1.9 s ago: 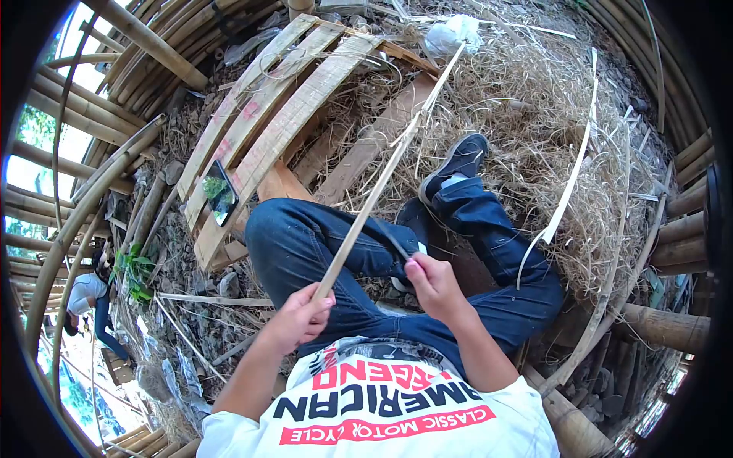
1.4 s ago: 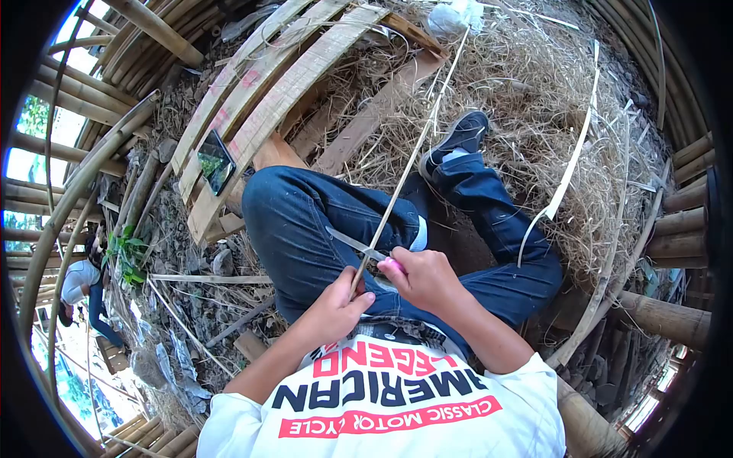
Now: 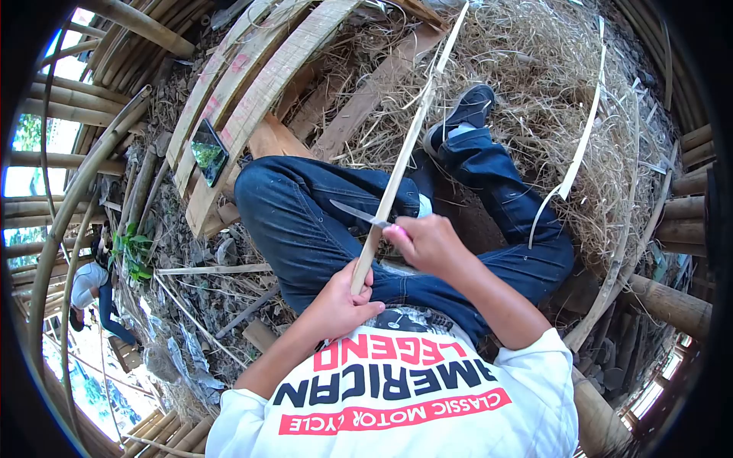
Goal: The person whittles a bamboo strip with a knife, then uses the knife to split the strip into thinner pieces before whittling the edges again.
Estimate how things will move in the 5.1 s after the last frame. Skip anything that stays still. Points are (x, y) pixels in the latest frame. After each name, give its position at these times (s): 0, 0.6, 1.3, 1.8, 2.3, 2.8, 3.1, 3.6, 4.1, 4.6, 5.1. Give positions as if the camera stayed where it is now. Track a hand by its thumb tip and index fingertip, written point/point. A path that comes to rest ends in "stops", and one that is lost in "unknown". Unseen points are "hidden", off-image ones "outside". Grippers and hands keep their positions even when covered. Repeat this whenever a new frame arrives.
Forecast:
long bamboo strip: (408, 149) (405, 151) (415, 160) (411, 164) (409, 167) (409, 168) (409, 166) (405, 168) (404, 169) (406, 174) (406, 175)
pink-handled knife: (378, 222) (379, 215) (414, 194) (407, 194) (406, 193) (405, 194) (407, 193) (410, 189) (378, 227) (386, 226) (370, 239)
left hand: (384, 305)/(372, 282) (378, 310)/(368, 286) (335, 367)/(339, 325) (134, 263)/(115, 234) (83, 256)/(62, 240) (51, 264)/(28, 259) (168, 267)/(154, 245) (362, 290)/(367, 291) (367, 275)/(365, 293) (376, 286)/(375, 301) (370, 291)/(369, 305)
right hand: (384, 232)/(401, 239) (387, 226)/(403, 232) (382, 219)/(413, 228) (382, 216)/(399, 224) (381, 218)/(401, 224) (378, 218)/(400, 225) (380, 219)/(401, 224) (377, 215)/(408, 226) (391, 239)/(404, 247) (395, 235)/(408, 242) (385, 248)/(396, 254)

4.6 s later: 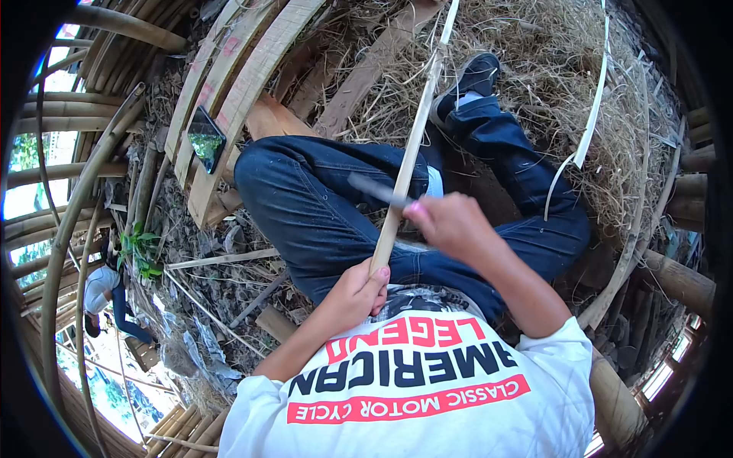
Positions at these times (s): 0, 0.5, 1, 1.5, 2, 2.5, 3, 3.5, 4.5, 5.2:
long bamboo strip: (413, 143) (413, 145) (410, 150) (404, 146) (398, 157) (398, 161) (356, 145) (358, 114) (391, 90) (393, 95)
pink-handled knife: (395, 200) (380, 214) (384, 200) (393, 192) (412, 232) (365, 197) (324, 170) (333, 178) (323, 177) (321, 190)
left hand: (388, 264)/(388, 281) (383, 270)/(382, 286) (383, 275)/(378, 289) (374, 262)/(365, 281) (346, 316)/(340, 333) (311, 349)/(318, 346) (316, 337)/(327, 319) (339, 321)/(340, 323) (342, 324)/(340, 317) (341, 329)/(337, 316)
right hand: (406, 209)/(420, 216) (396, 224)/(408, 229) (400, 204)/(406, 209) (401, 200)/(417, 213) (413, 252)/(426, 251) (376, 217)/(410, 209) (331, 181)/(356, 175) (333, 182)/(396, 172) (328, 183)/(388, 164) (329, 197)/(385, 174)

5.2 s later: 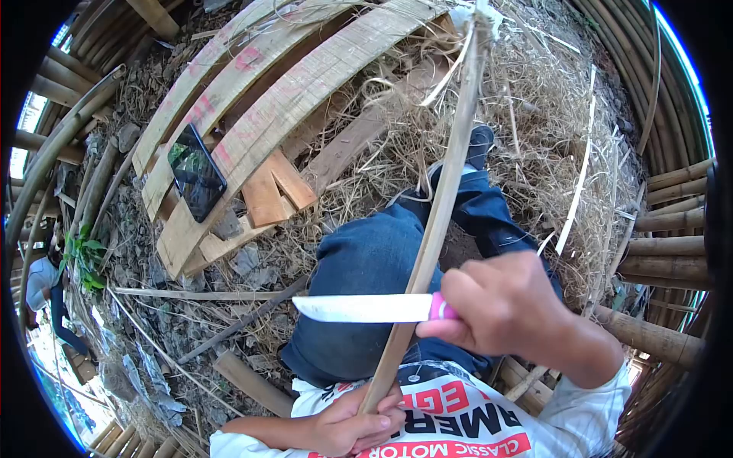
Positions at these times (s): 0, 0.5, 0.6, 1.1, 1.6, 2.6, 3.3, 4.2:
long bamboo strip: (447, 192) (442, 200) (435, 200) (437, 202) (451, 208) (456, 205) (445, 188) (417, 174)
pink-handled knife: (401, 308) (419, 243) (423, 228) (413, 264) (441, 252) (448, 274) (443, 250) (451, 190)
left hand: (391, 419)/(376, 404) (389, 414)/(381, 409) (393, 421)/(381, 414) (391, 424)/(378, 406) (405, 414)/(398, 385) (394, 402)/(388, 387) (392, 393)/(385, 386) (360, 394)/(373, 377)
right hand: (418, 320)/(471, 302) (433, 263)/(479, 254) (433, 252)/(481, 247) (428, 284)/(476, 271) (449, 279)/(489, 273) (469, 279)/(508, 272) (459, 270)/(498, 259) (470, 213)/(510, 220)

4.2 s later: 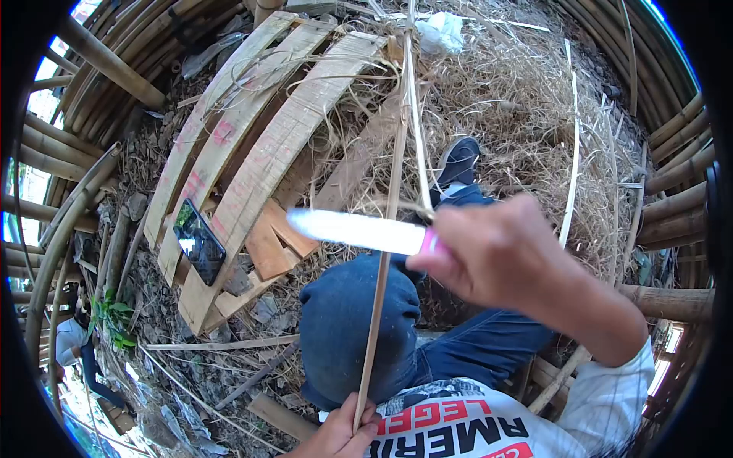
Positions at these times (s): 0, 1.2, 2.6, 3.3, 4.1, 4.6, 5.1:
long bamboo strip: (392, 212) (389, 190) (472, 165) (479, 182) (463, 200) (460, 208) (453, 218)
pink-handled knife: (395, 237) (439, 131) (511, 233) (452, 246) (457, 232) (463, 226) (463, 214)
left hand: (365, 420)/(379, 404) (361, 423)/(349, 407) (417, 320)/(410, 302) (440, 307)/(421, 289) (422, 315)/(417, 295) (418, 320)/(417, 295) (419, 335)/(415, 301)
right hand: (413, 256)/(465, 250) (453, 145)/(490, 131) (516, 244)/(501, 256) (460, 256)/(465, 267) (460, 245)/(475, 254) (466, 239)/(478, 251) (467, 229)/(477, 239)

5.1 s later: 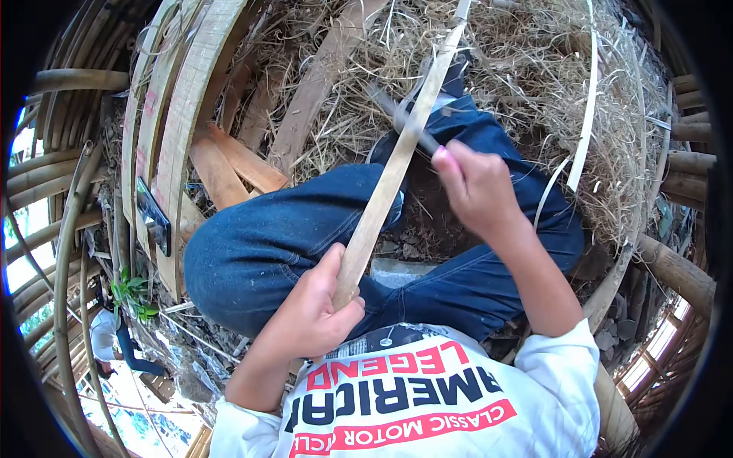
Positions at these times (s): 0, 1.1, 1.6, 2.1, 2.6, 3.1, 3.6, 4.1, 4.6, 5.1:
long bamboo strip: (407, 143) (392, 184) (399, 202) (402, 207) (404, 207) (398, 211) (390, 215) (392, 217) (392, 222) (389, 226)
pink-handled knife: (424, 137) (405, 210) (379, 294) (388, 289) (411, 226) (404, 227) (388, 255) (383, 275) (385, 271) (379, 280)
left hand: (359, 304)/(359, 257) (360, 350)/(372, 290) (361, 322)/(377, 330) (371, 330)/(377, 339) (371, 332)/(375, 345) (368, 327)/(372, 345) (385, 323)/(368, 320) (367, 330)/(357, 306) (369, 331)/(356, 303) (368, 335)/(359, 311)
right hand: (427, 158)/(449, 171) (418, 230)/(418, 231) (388, 313)/(415, 300) (401, 300)/(428, 295) (421, 242)/(441, 246) (412, 242)/(434, 246) (395, 269)/(415, 270) (394, 286)/(420, 281) (395, 284)/(424, 274) (390, 292)/(412, 284)

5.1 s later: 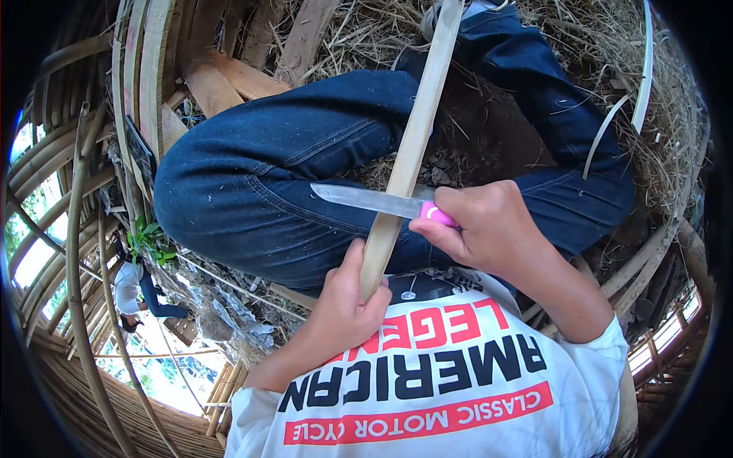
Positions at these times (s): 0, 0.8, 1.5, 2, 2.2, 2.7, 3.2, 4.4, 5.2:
long bamboo strip: (416, 137) (418, 129) (526, 172) (482, 141) (454, 131) (436, 122) (427, 187) (319, 317) (381, 413)
pink-handled knife: (401, 206) (398, 193) (549, 291) (590, 344) (574, 372) (545, 423) (514, 423) (506, 421) (417, 414)
left hand: (384, 278)/(374, 246) (391, 273)/(386, 228) (502, 368)/(483, 331) (453, 338)/(442, 317) (414, 338)/(414, 315) (396, 319)/(383, 298) (386, 354)/(367, 337) (279, 450)/(271, 431) outside
right hand: (414, 223)/(445, 215) (405, 215)/(437, 210) (540, 327)/(582, 305) (559, 406)/(592, 341) (548, 418)/(567, 367) outside/(546, 407) outside/(525, 407) outside/(514, 398) (430, 426)/(443, 408)

